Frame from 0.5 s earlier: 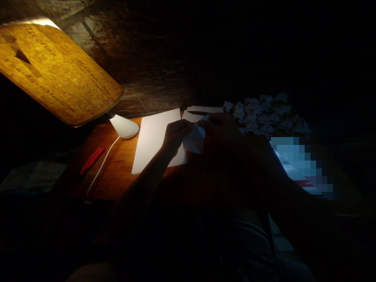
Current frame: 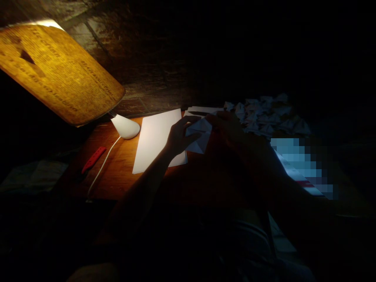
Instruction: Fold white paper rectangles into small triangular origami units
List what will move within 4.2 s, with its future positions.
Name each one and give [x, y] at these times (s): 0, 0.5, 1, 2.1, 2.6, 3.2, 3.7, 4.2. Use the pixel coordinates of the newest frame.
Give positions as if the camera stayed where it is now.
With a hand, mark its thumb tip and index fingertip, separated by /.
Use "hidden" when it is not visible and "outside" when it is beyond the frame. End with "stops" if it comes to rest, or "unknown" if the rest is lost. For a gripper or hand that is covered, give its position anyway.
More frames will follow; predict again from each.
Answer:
creased white origami paper: [199, 134] [192, 127] [193, 127] [195, 121] [197, 131] [196, 128] [193, 127] [190, 127]
left hand: [203, 135]/[200, 121] [189, 118]/[187, 123] [192, 120]/[191, 123] [193, 121]/[188, 122] [197, 125]/[192, 127] [196, 125]/[192, 127] [196, 126]/[193, 125] [195, 127]/[196, 126]
right hand: [202, 113]/[212, 123] [194, 126]/[205, 129] [199, 123]/[203, 127] [197, 120]/[205, 123] [194, 126]/[198, 127] [196, 126]/[198, 127] [195, 127]/[203, 133] [196, 129]/[201, 133]

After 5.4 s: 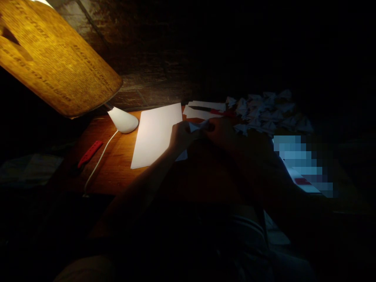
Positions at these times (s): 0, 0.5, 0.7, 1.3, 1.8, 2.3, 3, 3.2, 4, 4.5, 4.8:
creased white origami paper: [198, 126] [198, 128] [199, 128] [199, 128] [199, 128] [199, 129] [201, 133] stops
left hand: [199, 131]/[191, 135] [198, 134]/[190, 136] [200, 133]/[191, 136] [197, 134]/[191, 136] [196, 134]/[191, 136] [197, 136]/[192, 137] [192, 141]/[193, 140] [191, 140]/[192, 141] [195, 138]/[194, 141] stops
right hand: [201, 131]/[205, 132] [203, 131]/[203, 132] [203, 132]/[202, 131] [203, 132]/[204, 133] [203, 133]/[203, 131] [206, 136]/[201, 135] [209, 137]/[202, 139] stops

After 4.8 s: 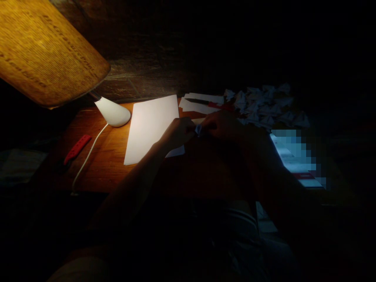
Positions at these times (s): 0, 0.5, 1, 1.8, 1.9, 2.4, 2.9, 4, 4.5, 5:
left hand: [192, 133]/[193, 135] [191, 133]/[199, 130] [193, 132]/[198, 130] [192, 132]/[196, 130] [193, 131]/[197, 130] [191, 131]/[197, 128] [192, 130]/[196, 128] [191, 136]/[190, 133] [195, 136]/[190, 135] [195, 128]/[191, 136]
right hand: [207, 131]/[198, 133] [209, 131]/[198, 132] [211, 130]/[203, 133] [212, 133]/[204, 135] [212, 132]/[204, 135] [209, 133]/[202, 136] [202, 133]/[201, 137] [204, 134]/[197, 135] [203, 134]/[195, 134] [192, 132]/[198, 138]

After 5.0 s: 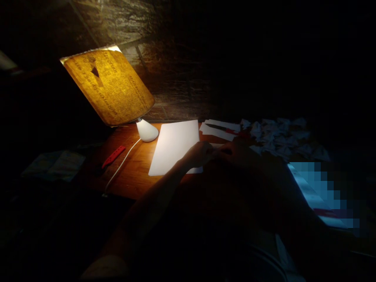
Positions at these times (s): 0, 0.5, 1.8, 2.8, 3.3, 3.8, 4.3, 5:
left hand: [214, 150]/[210, 157] [209, 153]/[211, 157] [212, 155]/[212, 158] stops
right hand: [212, 154]/[216, 159] [214, 152]/[219, 158] [217, 155]/[214, 151] [217, 157]/[214, 153] [216, 155]/[213, 152] [218, 155]/[215, 154] [214, 154]/[215, 152] [216, 156]/[219, 154]

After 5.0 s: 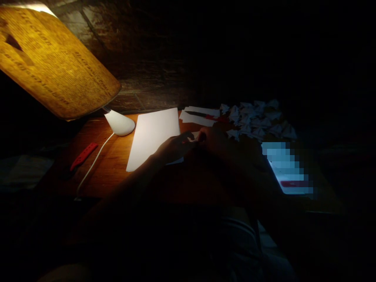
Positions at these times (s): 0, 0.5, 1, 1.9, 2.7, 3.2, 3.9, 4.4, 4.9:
creased white origami paper: [194, 137] [194, 138] [195, 137] [195, 138] [195, 136] [191, 139] [190, 142] [191, 143] [186, 145]
left hand: [190, 145]/[195, 143] [191, 145]/[190, 148] [191, 146]/[194, 145] [193, 147]/[192, 148] [193, 148]/[192, 145] [190, 137]/[186, 136] [192, 138]/[190, 140] [191, 139]/[189, 140] [190, 139]/[182, 142]
right hand: [196, 144]/[198, 142] [194, 145]/[197, 143] [197, 147]/[196, 144] [198, 148]/[196, 146] [197, 146]/[193, 138] [192, 137]/[194, 140] [190, 142]/[194, 143] [194, 143]/[194, 143] [191, 146]/[190, 145]

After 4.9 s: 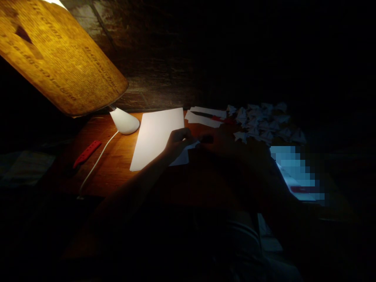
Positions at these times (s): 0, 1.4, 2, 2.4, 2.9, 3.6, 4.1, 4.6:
creased white origami paper: [193, 146] [197, 147] [191, 151] [197, 146] [199, 147] [198, 159] [197, 152] [193, 159]
right hand: [198, 147]/[197, 146] [196, 138]/[205, 137] [195, 143]/[202, 142] [199, 136]/[205, 136] [198, 134]/[205, 135] [193, 150]/[199, 146] [193, 140]/[203, 140] [191, 139]/[201, 144]

